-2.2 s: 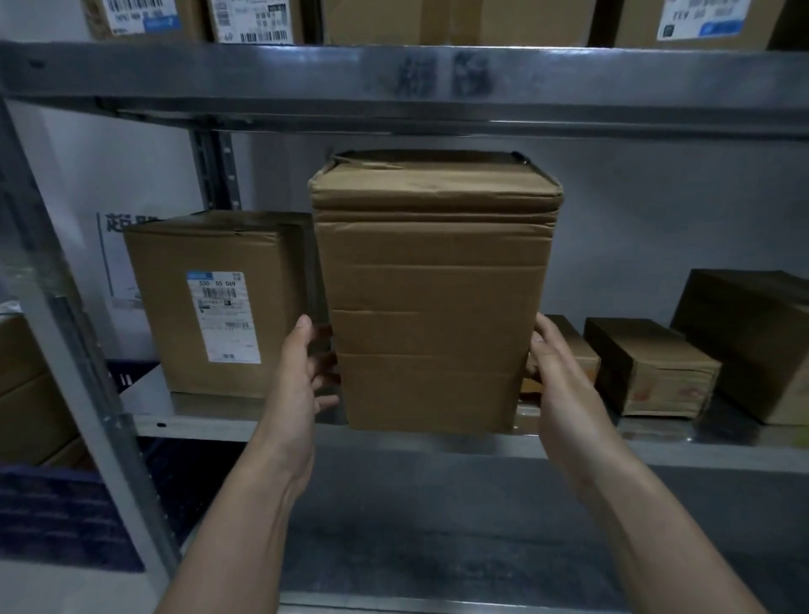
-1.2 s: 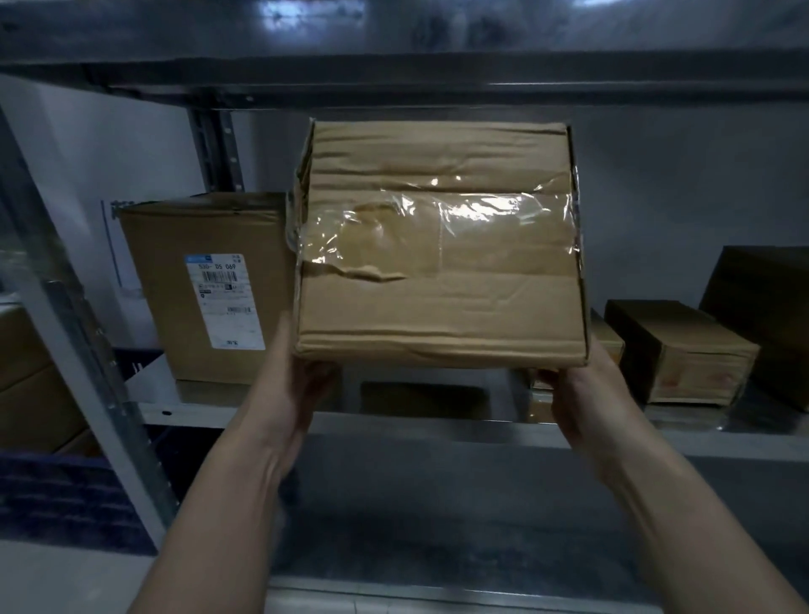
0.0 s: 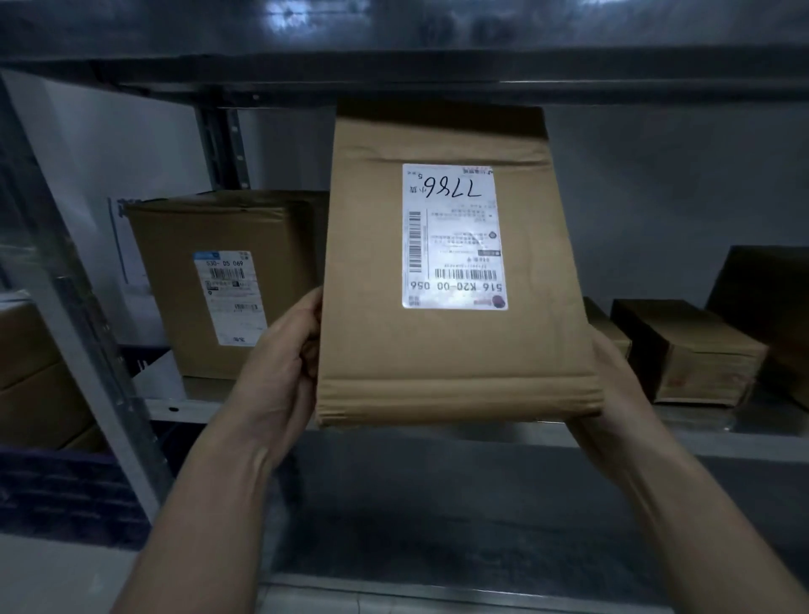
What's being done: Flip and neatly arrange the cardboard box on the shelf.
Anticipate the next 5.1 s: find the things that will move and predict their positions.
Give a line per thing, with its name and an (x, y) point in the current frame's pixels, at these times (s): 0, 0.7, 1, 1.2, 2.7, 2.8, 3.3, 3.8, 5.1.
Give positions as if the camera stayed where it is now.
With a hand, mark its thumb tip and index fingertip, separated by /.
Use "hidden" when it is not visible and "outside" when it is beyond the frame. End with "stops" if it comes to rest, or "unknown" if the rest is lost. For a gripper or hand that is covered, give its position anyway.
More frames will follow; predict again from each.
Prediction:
large creased cardboard box: (453, 266) (440, 261) (424, 292) (415, 287) (385, 275) stops
small cardboard box with orange tape: (607, 329) (607, 329) (607, 329) (607, 329) (607, 329) (750, 330) (713, 318) (690, 318) (630, 336)
left hand: (339, 310)/(371, 306) (330, 310)/(335, 274) (315, 327)/(326, 298) (308, 319)/(334, 311) (566, 339)/(558, 334) (574, 341)/(583, 336) (558, 330)/(568, 324) (543, 338)/(559, 336) (536, 335)/(557, 319)
right hand: (529, 336)/(516, 333) (527, 322)/(520, 286) (511, 353)/(498, 311) (502, 339)/(491, 312) (618, 356)/(618, 314) (645, 348)/(633, 311) (655, 343)/(656, 341) (662, 330)/(646, 313) (656, 347)/(646, 315)

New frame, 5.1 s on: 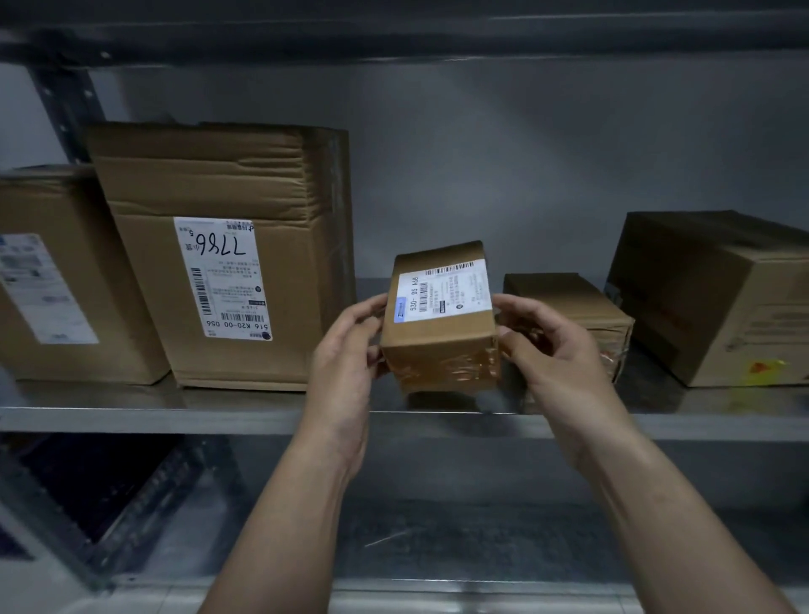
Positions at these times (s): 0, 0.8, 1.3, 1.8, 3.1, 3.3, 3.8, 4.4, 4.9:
small cardboard box with orange tape: (440, 317) (436, 291) (431, 297) (423, 308) stops
small cardboard box with red-printed clear tape: (573, 319) (573, 319) (573, 319) (573, 319) (589, 309) (601, 313) (583, 309) (582, 314) (594, 325)
left hand: (373, 318)/(397, 299) (374, 303)/(407, 297) (384, 316)/(415, 303) (358, 334)/(390, 319) (578, 288)/(598, 292) (575, 301)/(592, 289) (544, 317)/(559, 314) (551, 329)/(567, 338) (554, 339)/(576, 304)
right hand: (503, 326)/(493, 291) (490, 322)/(481, 281) (463, 350)/(458, 307) (460, 354)/(467, 312) (687, 342)/(670, 309) (716, 332)/(696, 316) (695, 324)/(670, 325) (661, 338)/(642, 322) (666, 336)/(653, 307)

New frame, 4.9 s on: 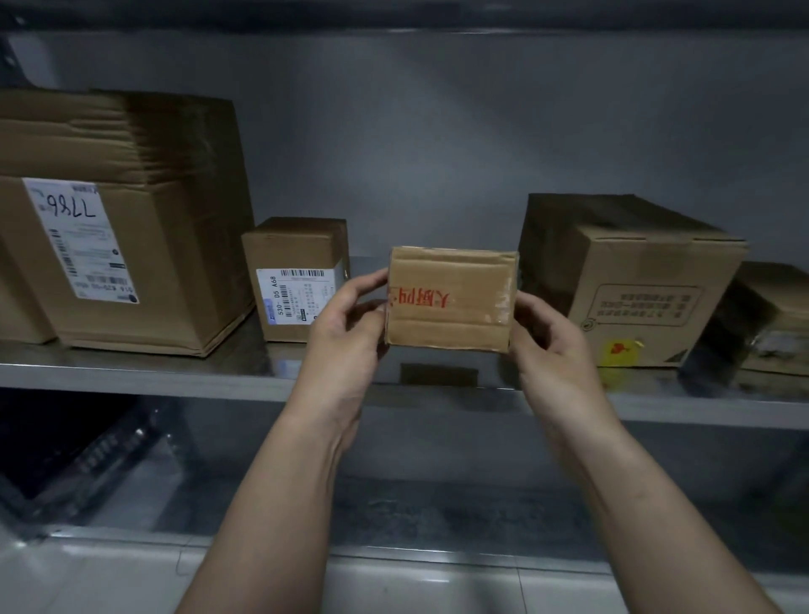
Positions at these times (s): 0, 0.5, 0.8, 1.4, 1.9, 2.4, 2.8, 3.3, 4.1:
small cardboard box with red-printed clear tape: (451, 299) (455, 300) (454, 290) (456, 272) (449, 277) (423, 287) (416, 283) stops
left hand: (384, 307)/(400, 273) (395, 300)/(406, 297) (388, 302)/(405, 300) (389, 311)/(404, 294) (382, 315)/(409, 298) (395, 326)/(421, 326) (378, 311)/(384, 309) (476, 312)/(509, 320) (624, 283)/(604, 259)
right hand: (502, 310)/(497, 282) (518, 298)/(504, 278) (511, 308)/(504, 279) (515, 316)/(504, 273) (484, 324)/(485, 275) (441, 337)/(445, 289) (444, 328)/(463, 283) (550, 290)/(554, 237) outside/(763, 266)

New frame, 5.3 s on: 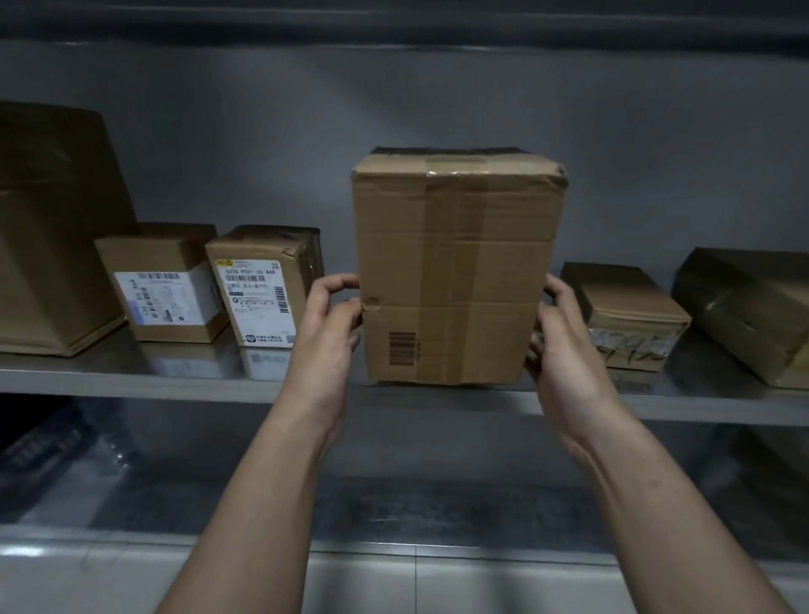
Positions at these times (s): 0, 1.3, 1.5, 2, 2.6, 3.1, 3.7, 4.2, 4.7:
cardboard box with red and yellow tape: (455, 268) (447, 228) (453, 252) (454, 274) (454, 262) (459, 245) (452, 257) (427, 272) (416, 267)
left hand: (364, 301)/(367, 281) (365, 289)/(385, 284) (360, 293)/(377, 275) (372, 296)/(378, 271) (362, 269)/(395, 258) (353, 276)/(396, 275) (352, 280)/(372, 278) (364, 295)/(392, 299) (440, 314)/(461, 324)
right hand: (529, 293)/(521, 272) (544, 282)/(522, 274) (538, 287)/(520, 275) (536, 297)/(510, 281) (542, 289)/(520, 291) (548, 278)/(509, 271) (543, 286)/(519, 263) (494, 300)/(465, 295) (532, 285)/(525, 260)

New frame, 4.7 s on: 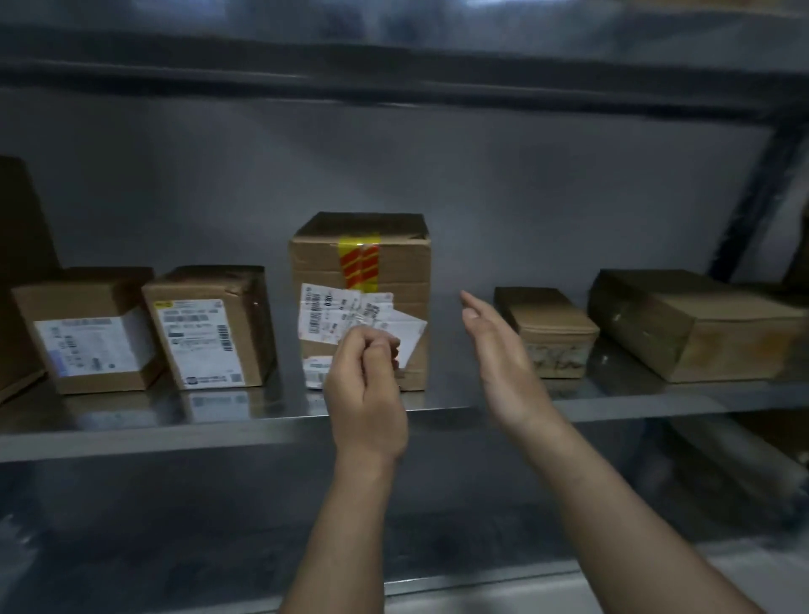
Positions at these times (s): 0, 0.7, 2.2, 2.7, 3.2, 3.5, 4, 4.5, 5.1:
small cardboard box with scribbled label: (547, 330) (563, 323) (522, 307) (525, 314) (523, 304) (519, 299) (524, 308) (528, 322) (509, 318)
left hand: (381, 339)/(402, 348) (534, 316)/(528, 312) (488, 322)/(492, 306) (489, 323)/(497, 311) (493, 315)/(508, 331) (498, 321)/(503, 314) (489, 331)/(508, 311) (516, 323)/(546, 332) (628, 304)/(649, 311)
right hand: (463, 309)/(457, 287) (605, 328)/(602, 306) (582, 327)/(576, 318) (594, 306)/(579, 320) (586, 327)/(574, 308) (581, 336)/(573, 307) (586, 326)/(576, 303) (588, 323)/(567, 309) (691, 287)/(665, 272)

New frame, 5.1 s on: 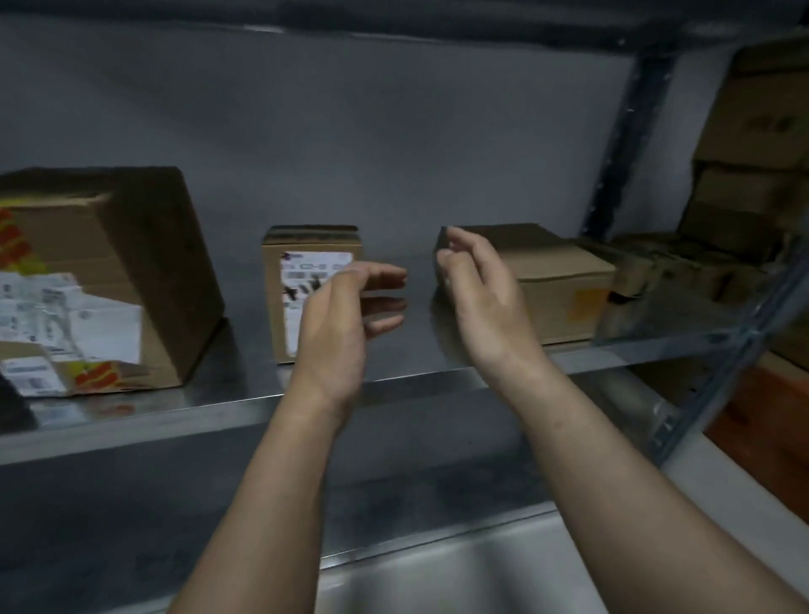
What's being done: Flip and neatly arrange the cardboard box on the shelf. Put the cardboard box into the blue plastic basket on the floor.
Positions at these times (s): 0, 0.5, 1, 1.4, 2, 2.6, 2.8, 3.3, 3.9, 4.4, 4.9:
flat cardboard box with handwriting and orange tape: (537, 282) (517, 286) (519, 249) (525, 253) (518, 242) (512, 269) (507, 270) (490, 272) (346, 408) hidden hidden
left hand: (357, 271)/(400, 276) (529, 252)/(555, 259) (515, 267)/(571, 251) (489, 272)/(514, 264) (480, 273)/(492, 268) (472, 285)/(478, 281) (480, 286)/(477, 279) (468, 279)/(453, 244) unknown
right hand: (441, 245)/(440, 227) (625, 247)/(615, 244) (647, 243)/(603, 246) (646, 241)/(613, 266) (623, 244)/(601, 252) (602, 280)/(598, 252) (609, 261)/(603, 247) (600, 262)/(591, 232) (612, 202)/(491, 152) unknown

